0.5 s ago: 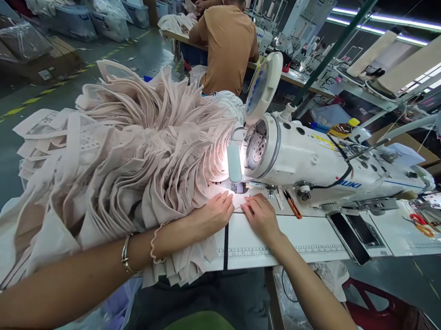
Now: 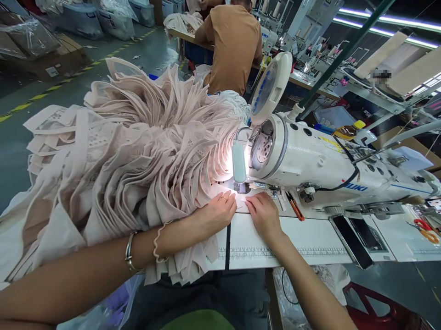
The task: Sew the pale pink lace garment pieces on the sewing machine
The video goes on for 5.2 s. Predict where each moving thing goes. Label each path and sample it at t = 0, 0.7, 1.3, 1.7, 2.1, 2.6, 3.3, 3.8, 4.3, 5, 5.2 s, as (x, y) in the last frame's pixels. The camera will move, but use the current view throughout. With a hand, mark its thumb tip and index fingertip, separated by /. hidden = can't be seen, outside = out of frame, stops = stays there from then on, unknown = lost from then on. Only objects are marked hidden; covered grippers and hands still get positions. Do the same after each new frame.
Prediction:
left hand: (227, 207)/(235, 201) (225, 204)/(241, 202) (229, 207)/(239, 202) (229, 201)/(235, 201) (235, 206)/(241, 202) (235, 204)/(242, 198) (234, 200)/(241, 195) (232, 199)/(239, 196) (232, 200)/(242, 196) (226, 192)/(236, 192) (227, 191)/(231, 196)
right hand: (248, 199)/(246, 204) (244, 198)/(244, 197) (245, 197)/(242, 200) (239, 204)/(236, 195) (250, 199)/(238, 190) (251, 199)/(238, 187) (253, 199)/(238, 186) (253, 200)/(238, 187) (252, 200)/(238, 188) (252, 199)/(237, 192) (251, 200)/(237, 191)

